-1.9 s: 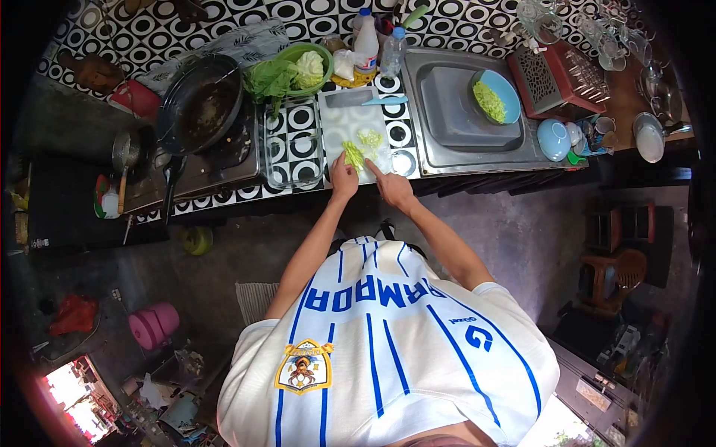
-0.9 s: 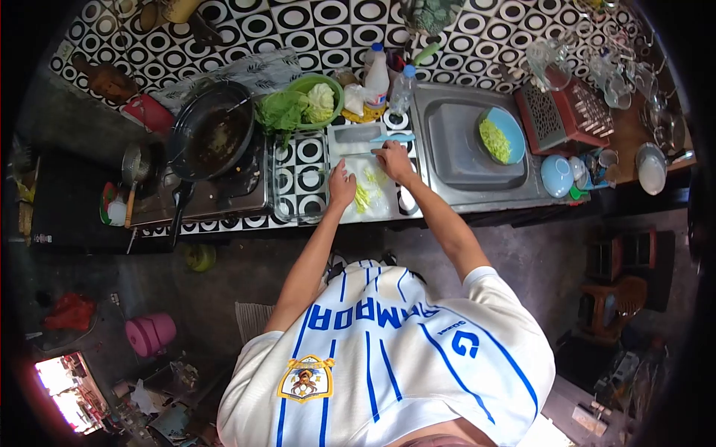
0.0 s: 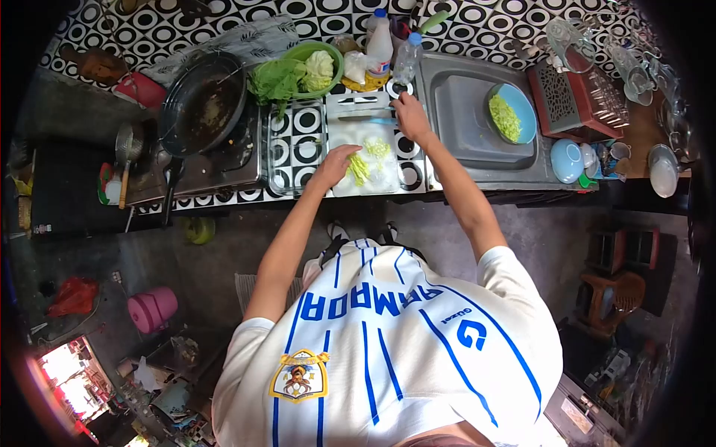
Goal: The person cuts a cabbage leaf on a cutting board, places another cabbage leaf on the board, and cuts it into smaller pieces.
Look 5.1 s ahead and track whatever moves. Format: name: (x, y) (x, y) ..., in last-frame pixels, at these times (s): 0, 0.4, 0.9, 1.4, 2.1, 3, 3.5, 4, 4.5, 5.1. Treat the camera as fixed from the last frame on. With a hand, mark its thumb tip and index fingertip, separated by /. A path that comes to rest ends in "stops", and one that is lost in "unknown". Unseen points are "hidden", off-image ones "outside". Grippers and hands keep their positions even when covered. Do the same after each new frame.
cleaver with blue handle: (371, 108) (370, 158) (367, 170) (372, 188) (399, 173) (386, 171) (391, 172) (379, 176) (401, 180) (386, 182)
left hand: (350, 163)/(361, 147) (350, 184)/(341, 163) (365, 191)/(349, 171) (342, 160)/(352, 146) (358, 174)/(366, 153) (355, 183)/(359, 161) (342, 179)/(355, 158) (345, 165)/(364, 160) (372, 178)/(378, 165) (367, 181)/(372, 166)
right hand: (399, 114)/(394, 106) (391, 180)/(393, 182) (389, 182)/(391, 187) (394, 198)/(401, 200) (420, 189)/(424, 190) (409, 182)/(416, 185) (415, 185)/(421, 189) (399, 177)/(407, 177) (414, 203)/(415, 209) (391, 218)/(396, 197)

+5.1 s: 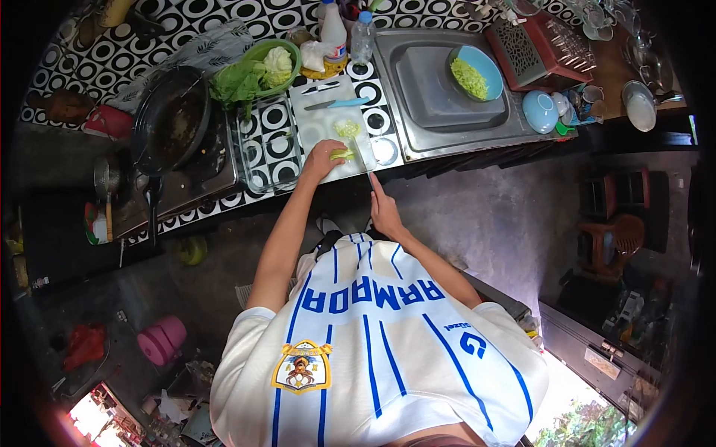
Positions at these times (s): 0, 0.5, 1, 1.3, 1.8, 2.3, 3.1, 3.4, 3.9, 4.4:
cleaver with blue handle: (361, 160) (359, 161) (358, 161) (353, 158) (352, 158) (353, 160) (354, 164) (351, 153) (352, 156) (347, 152)
right hand: (374, 194)/(374, 172) (369, 193)/(369, 172) (371, 195)/(369, 172) (365, 191)/(364, 168) (363, 189)/(360, 166) (366, 190)/(361, 169) (370, 194)/(366, 173) (366, 180)/(360, 160) (367, 183)/(363, 162) (361, 183)/(357, 163)

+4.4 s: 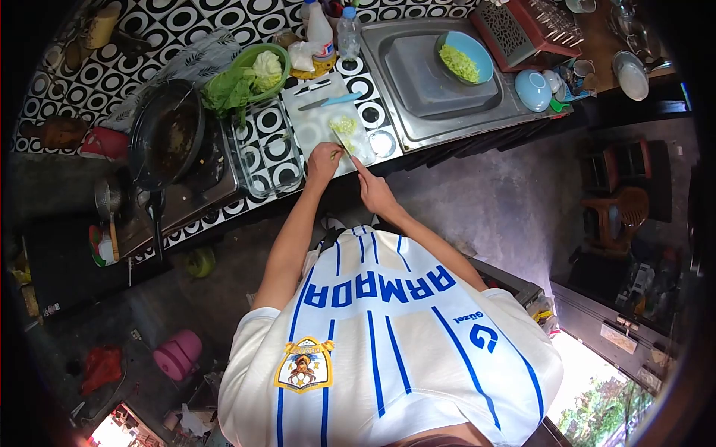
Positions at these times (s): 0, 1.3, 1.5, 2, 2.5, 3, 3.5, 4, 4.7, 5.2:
cleaver with blue handle: (345, 148) (348, 146) (346, 141) (341, 143) (349, 153) (353, 147) (355, 150) (345, 131) (342, 113) (344, 151)
bunch of cabbage leaf strips: (338, 153) (334, 154) (335, 153) (336, 152) (337, 148) (330, 136) (327, 147) (327, 148) (331, 130) (325, 132)
small pile of chopped cabbage: (342, 125) (342, 125) (342, 125) (342, 125) (342, 125) (342, 125) (342, 125) (342, 125) (347, 109) (341, 111)
left hand: (340, 153)/(340, 150) (339, 157)/(336, 147) (339, 157)/(336, 149) (337, 152)/(335, 147) (336, 150)/(333, 145) (331, 139)/(328, 133) (328, 151)/(327, 143) (328, 153)/(327, 145) (331, 137)/(331, 128) (304, 133)/(309, 118)
right hand: (362, 177)/(355, 157) (366, 173)/(360, 153) (364, 170)/(358, 149) (360, 168)/(353, 148) (369, 182)/(362, 161) (371, 175)/(365, 155) (382, 169)/(372, 153) (375, 138)/(358, 129) (368, 129)/(356, 116) (374, 144)/(373, 141)

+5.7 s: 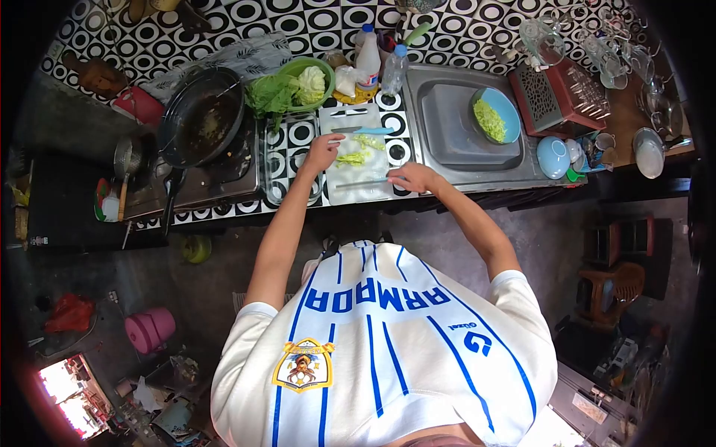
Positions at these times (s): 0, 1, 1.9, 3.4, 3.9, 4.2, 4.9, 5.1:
cleaver with blue handle: (366, 182) (372, 162) (356, 148) (354, 146) (363, 166) (369, 180) (349, 145) (347, 145)
left hand: (333, 148)/(343, 138) (358, 164)/(359, 155) (355, 159)/(355, 160) (352, 160)/(353, 157) (354, 159)/(354, 158) (354, 164)/(353, 155) (349, 161)/(350, 159) (349, 160)/(350, 160)
right hand: (390, 181)/(392, 179) (388, 186)/(381, 166) (367, 176)/(365, 155) (363, 172)/(361, 151) (376, 193)/(372, 172) (385, 210)/(380, 190) (360, 172)/(357, 153) (358, 172)/(355, 152)

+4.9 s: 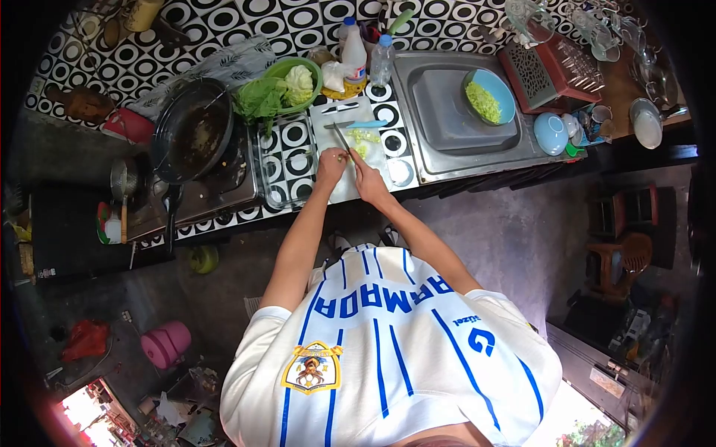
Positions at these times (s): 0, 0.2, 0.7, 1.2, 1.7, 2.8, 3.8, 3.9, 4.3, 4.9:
cleaver with blue handle: (343, 142) (341, 142) (365, 176) (345, 150) (348, 160) (338, 146) (336, 145) (334, 146) (353, 176) (342, 157)
right hand: (357, 167)/(352, 148) (355, 168)/(350, 148) (384, 202)/(378, 182) (360, 174)/(355, 154) (360, 181)/(355, 160) (352, 172)/(347, 153) (349, 169)/(344, 149) (348, 168)/(343, 148) (367, 198)/(361, 178) (356, 179)/(351, 158)

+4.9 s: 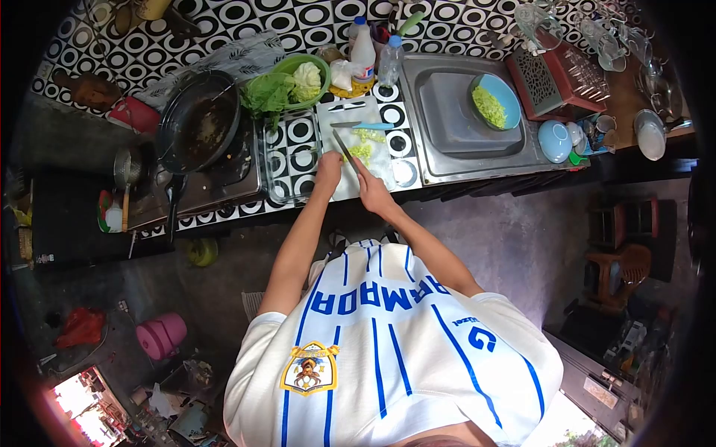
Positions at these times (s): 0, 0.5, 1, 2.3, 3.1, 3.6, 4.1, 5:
cleaver with blue handle: (347, 154) (344, 160) (354, 160) (343, 152) (353, 161) (341, 160) (365, 179) (380, 135)
left hand: (341, 161)/(341, 159) (339, 161)/(340, 163) (334, 160)/(337, 155) (342, 162)/(344, 162) (341, 161)/(333, 150) (343, 167)/(327, 150) (346, 172)/(327, 151) (346, 163)/(339, 148)
right hand: (360, 177)/(356, 156) (358, 184)/(352, 162) (369, 185)/(364, 166) (359, 175)/(354, 156) (369, 184)/(365, 166) (359, 183)/(354, 164) (386, 195)/(381, 180) (405, 147)/(399, 137)

